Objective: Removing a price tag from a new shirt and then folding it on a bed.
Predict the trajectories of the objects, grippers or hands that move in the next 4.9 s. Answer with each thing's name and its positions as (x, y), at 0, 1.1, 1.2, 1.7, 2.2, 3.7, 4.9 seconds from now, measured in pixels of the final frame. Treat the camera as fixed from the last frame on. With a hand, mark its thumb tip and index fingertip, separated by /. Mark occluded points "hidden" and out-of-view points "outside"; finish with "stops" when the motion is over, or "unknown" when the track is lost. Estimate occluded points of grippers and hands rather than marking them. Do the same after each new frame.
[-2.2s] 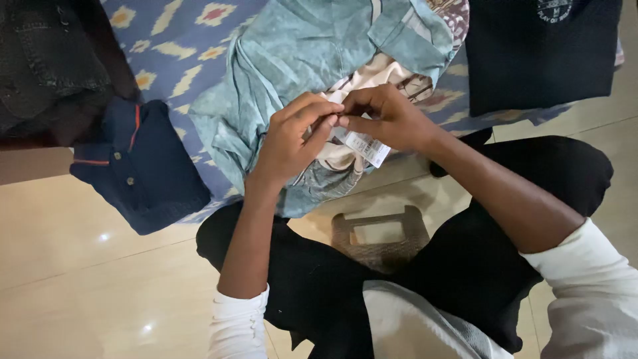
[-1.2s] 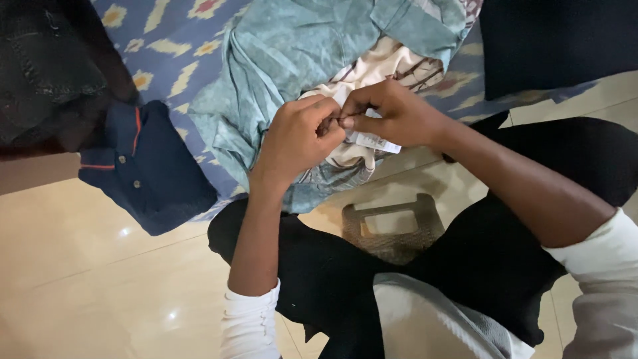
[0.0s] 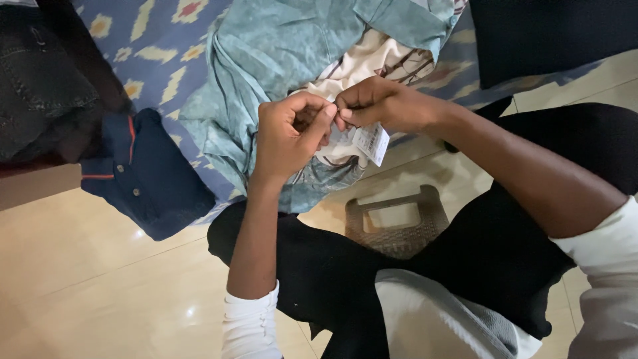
white paper price tags with black string: (369, 142) (356, 148) (356, 149) (354, 150) (356, 148) (357, 130) (359, 129)
left hand: (332, 107)/(333, 114) (324, 111)/(317, 121) (324, 113)/(317, 124) (321, 109)/(316, 124) (321, 111)/(314, 123) (330, 110)/(330, 107) (335, 112)/(328, 97)
right hand: (340, 120)/(343, 133) (333, 124)/(339, 136) (332, 125)/(337, 136) (329, 131)/(328, 138) (329, 128)/(323, 133) (338, 109)/(340, 109) (342, 107)/(343, 101)

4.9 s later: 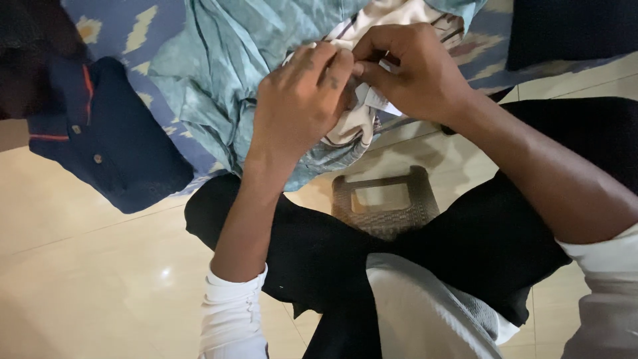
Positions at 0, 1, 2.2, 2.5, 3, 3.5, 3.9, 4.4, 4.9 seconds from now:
white paper price tags with black string: (375, 98) (379, 102) (362, 103) (362, 99) (349, 108) (359, 112) (371, 119) (378, 116) (379, 115)
left hand: (349, 75)/(345, 55) (354, 78)/(351, 53) (344, 91)/(326, 92) (330, 86)/(328, 97) (334, 87)/(339, 97) (334, 85)/(333, 102) (343, 91)/(345, 108) (354, 87)/(365, 99) (355, 84)/(364, 100)
right hand: (356, 70)/(357, 63) (362, 77)/(367, 66) (359, 82)/(369, 73) (350, 113)/(361, 95) (351, 97)/(358, 86) (368, 102)/(363, 97) (373, 97)/(378, 92) (361, 91)/(368, 85) (366, 90)/(369, 82)

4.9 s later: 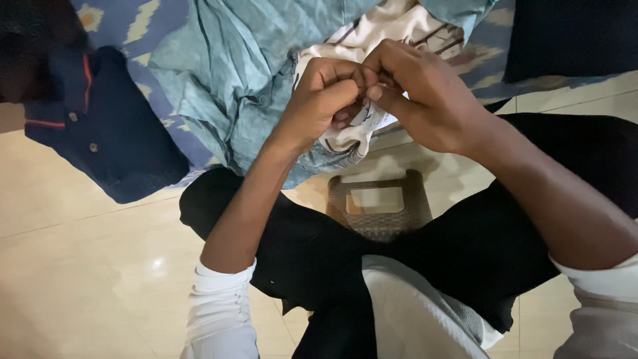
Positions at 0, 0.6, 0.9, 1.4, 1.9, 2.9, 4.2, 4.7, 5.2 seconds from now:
white paper price tags with black string: (382, 118) (383, 116) (382, 122) (380, 117) (375, 123) (403, 135) (378, 141) (372, 140) (364, 149)
left hand: (360, 86)/(368, 102) (361, 84)/(353, 95) (365, 85)/(335, 87) (367, 93)/(366, 81) (379, 108)/(376, 106) (371, 109)/(379, 118) (351, 85)/(355, 87) (353, 87)/(360, 97) (353, 89)/(362, 99)
right hand: (371, 92)/(374, 84) (373, 93)/(377, 81) (375, 77)/(384, 59) (395, 49)/(391, 58) (392, 61)/(390, 67) (395, 82)/(425, 44) (364, 101)/(374, 94) (369, 100)/(376, 93) (367, 105)/(370, 98)

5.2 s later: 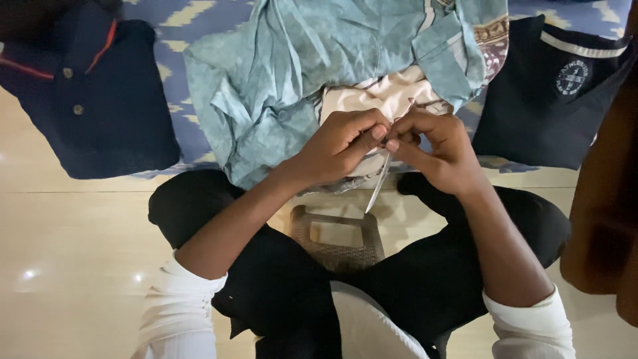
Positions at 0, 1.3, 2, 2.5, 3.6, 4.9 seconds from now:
white paper price tags with black string: (379, 182) (383, 174) (384, 170) (384, 165) (388, 169) (385, 180)
left hand: (387, 131)/(387, 141) (385, 127)/(390, 140) (385, 127)/(380, 148) (384, 126)/(385, 144) (384, 124)/(374, 154) (387, 146)/(389, 145)
right hand: (389, 147)/(392, 141) (397, 142)/(397, 139) (390, 139)/(387, 127) (393, 140)/(388, 132) (393, 145)/(401, 135) (394, 143)/(405, 121)

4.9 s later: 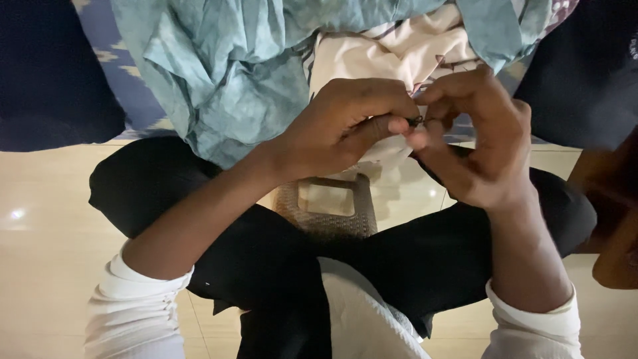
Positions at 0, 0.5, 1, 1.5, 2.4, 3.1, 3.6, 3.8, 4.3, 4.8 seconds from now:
white paper price tags with black string: (395, 172) (400, 190) (397, 196) (404, 199) (388, 158) (389, 160) (394, 161) (395, 156) (399, 155) (401, 154)
left hand: (400, 126)/(404, 125) (378, 128)/(401, 128) (402, 132)/(399, 133) (405, 135)/(400, 144) (390, 127)/(383, 131) (403, 133)/(394, 134) (406, 128)/(405, 124) (407, 124)/(400, 128) (391, 133)/(390, 134) (380, 136)/(383, 139)
right hand: (412, 124)/(429, 96) (428, 133)/(430, 137) (434, 134)/(424, 146) (449, 149)/(457, 161) (418, 125)/(432, 113) (432, 104)/(432, 106) (428, 105)/(425, 107) (427, 111)/(431, 121) (422, 121)/(438, 125) (430, 119)/(440, 126)

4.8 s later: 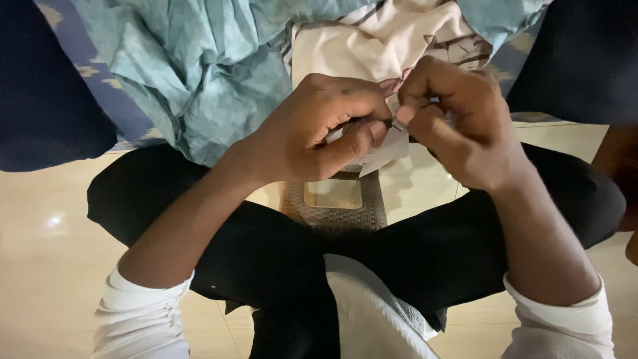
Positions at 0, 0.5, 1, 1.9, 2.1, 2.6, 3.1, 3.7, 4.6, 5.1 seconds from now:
white paper price tags with black string: (383, 152) (358, 183) (391, 155) (364, 150) (375, 129) (398, 121) (392, 111) (396, 123) (353, 132) (357, 133)
left hand: (358, 135)/(363, 137) (371, 139)/(369, 136) (375, 139)/(364, 132) (387, 150)/(389, 88) (388, 144)/(380, 115) (393, 132)/(396, 103) (391, 156)/(388, 143) (379, 139)/(378, 130) (373, 96)/(377, 83) (371, 106)/(369, 89)
right hand: (410, 114)/(422, 120) (408, 89)/(405, 126) (415, 112)/(469, 128) (395, 109)/(390, 141) (406, 101)/(403, 138) (393, 112)/(424, 141) (401, 119)/(473, 136) (523, 70)/(496, 120) (442, 54)/(420, 81) (460, 58)/(437, 81)

